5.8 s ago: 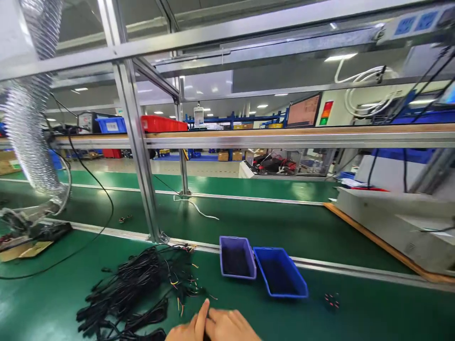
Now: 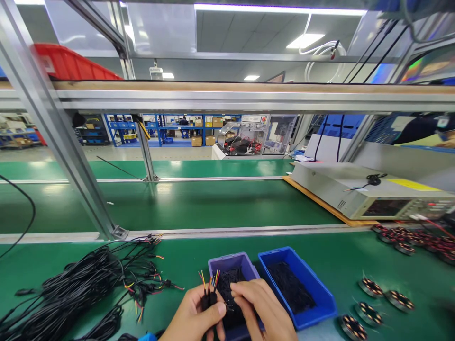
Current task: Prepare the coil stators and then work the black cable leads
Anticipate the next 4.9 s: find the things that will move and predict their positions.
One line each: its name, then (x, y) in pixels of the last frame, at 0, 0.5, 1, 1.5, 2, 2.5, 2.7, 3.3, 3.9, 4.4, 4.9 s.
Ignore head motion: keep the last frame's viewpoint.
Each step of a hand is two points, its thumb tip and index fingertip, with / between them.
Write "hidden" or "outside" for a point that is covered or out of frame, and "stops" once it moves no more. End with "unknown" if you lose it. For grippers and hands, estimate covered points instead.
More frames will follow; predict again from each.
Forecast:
black cable bunch with red and yellow leads: (209, 301) (211, 302) (212, 306) (207, 308) (240, 340) (223, 329) (214, 290) (209, 294) stops
left hand: (225, 299)/(220, 306) (228, 303)/(222, 304) (227, 326)/(227, 302) (228, 325)/(220, 314) (244, 336)/(243, 336) (245, 325)/(244, 328) (226, 277)/(226, 290) (224, 289)/(222, 299) (227, 291)/(222, 300) (231, 283)/(221, 297) (235, 286)/(223, 304)
right hand: (243, 296)/(229, 290) (235, 303)/(220, 297) (234, 303)/(224, 305) (237, 288)/(229, 296) (237, 287)/(234, 296) (240, 278)/(234, 286) (240, 278)/(229, 285) (249, 287)/(238, 290) (248, 289)/(237, 289) (242, 293)/(225, 283) (237, 287)/(230, 281)

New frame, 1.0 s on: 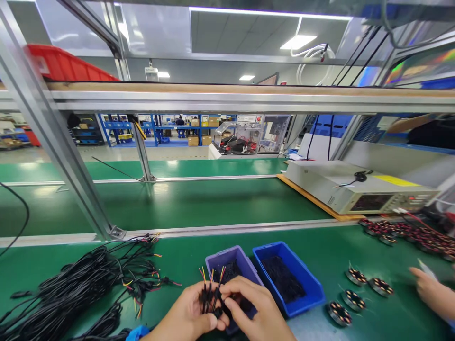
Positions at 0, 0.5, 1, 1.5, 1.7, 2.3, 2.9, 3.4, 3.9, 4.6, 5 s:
black cable bunch with red and yellow leads: (210, 298) (205, 301) (237, 331) (221, 320) (212, 285) (206, 288) stops
left hand: (224, 316)/(224, 295) (225, 316)/(217, 307) (241, 327)/(240, 327) (241, 315)/(240, 319) (222, 271)/(223, 284) (221, 283)/(219, 293) (224, 285)/(219, 294) (227, 277)/(219, 291) (231, 279)/(220, 296) (229, 279)/(222, 293) (231, 282)/(222, 294)
right hand: (230, 295)/(221, 298) (234, 282)/(226, 290) (234, 281)/(231, 290) (237, 273)/(231, 281) (236, 273)/(226, 279) (245, 279)/(234, 283) (244, 281)/(233, 282) (238, 285)/(222, 276) (233, 279)/(227, 275) (232, 271)/(229, 287) (235, 270)/(227, 275)

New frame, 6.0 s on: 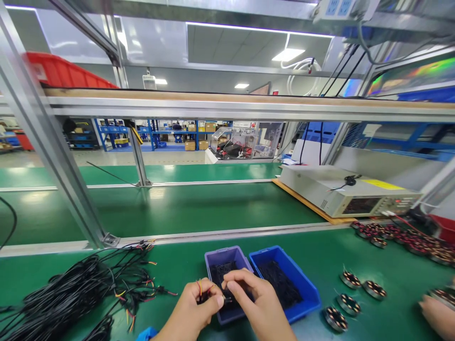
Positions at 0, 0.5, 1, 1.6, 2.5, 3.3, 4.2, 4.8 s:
black cable bunch with red and yellow leads: (205, 298) (205, 299) (204, 299) (209, 309) (206, 299) (206, 298) (202, 301) (203, 305)
left hand: (228, 290)/(217, 304) (229, 293)/(218, 306) (229, 292)/(217, 306) (223, 307)/(222, 306) (219, 286)/(217, 293) (218, 289)/(214, 296) (220, 295)/(213, 302) (221, 289)/(215, 299)
right hand: (228, 279)/(222, 280) (228, 277)/(223, 280) (228, 281)/(222, 288) (241, 309)/(232, 316) (225, 291)/(219, 299) (223, 285)/(218, 292) (234, 287)/(218, 287) (227, 273)/(221, 273)

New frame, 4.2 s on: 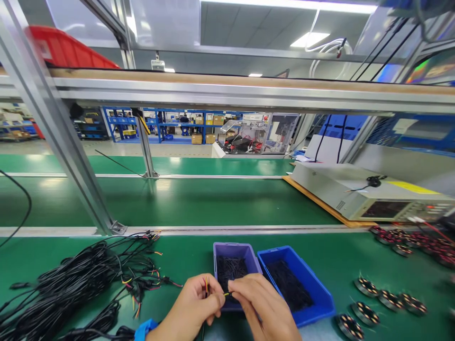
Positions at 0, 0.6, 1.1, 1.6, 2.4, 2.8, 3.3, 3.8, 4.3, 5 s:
black cable bunch with red and yellow leads: (209, 297) (210, 302) (213, 299) (212, 305) (211, 302) (213, 304) (216, 306) (216, 299) (218, 301) (219, 304)
left hand: (228, 293)/(219, 298) (229, 288)/(221, 297) (229, 288)/(222, 299) (232, 294)/(225, 302) (230, 306)/(226, 290) outside (226, 286)/(223, 291) (227, 290)/(218, 295) (229, 291)/(224, 298) (231, 295)/(221, 303)
right hand: (243, 287)/(227, 286) (233, 269)/(227, 269) (230, 276)/(221, 282) (243, 281)/(233, 288) (238, 293)/(233, 305) (238, 279)/(236, 277) (237, 270)/(229, 275) (234, 277)/(227, 280) (232, 284)/(224, 289) (236, 282)/(229, 285)

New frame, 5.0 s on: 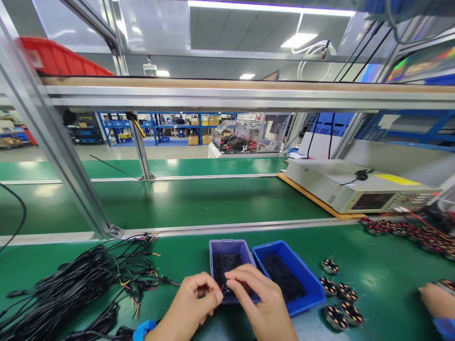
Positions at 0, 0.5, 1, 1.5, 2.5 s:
black cable bunch with red and yellow leads: (215, 298) (215, 300) (218, 302) (221, 306) (217, 308)
left hand: (227, 289)/(218, 297) (228, 289)/(222, 298) (230, 295)/(222, 304) (231, 303)/(223, 311) (225, 296)/(217, 291)
right hand: (230, 276)/(224, 279) (225, 278)/(220, 284) (232, 266)/(230, 254) (226, 279)/(224, 273) (230, 302)/(221, 305)

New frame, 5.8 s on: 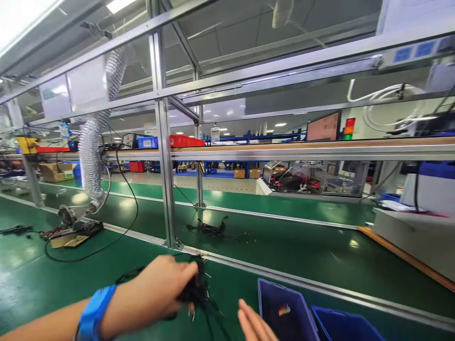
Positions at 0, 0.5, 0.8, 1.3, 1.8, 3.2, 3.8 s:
black cable bunch with red and yellow leads: (193, 287) outside outside outside (271, 331) (256, 322) (260, 318)
purple plastic bin: (286, 315) (286, 315) (286, 315) (282, 314) (284, 328) stops
left hand: (186, 302)/(187, 282) (160, 322)/(165, 325) outside (278, 331)/(275, 340) (283, 316)/outside (271, 328)/(272, 337) (279, 318)/(272, 336)

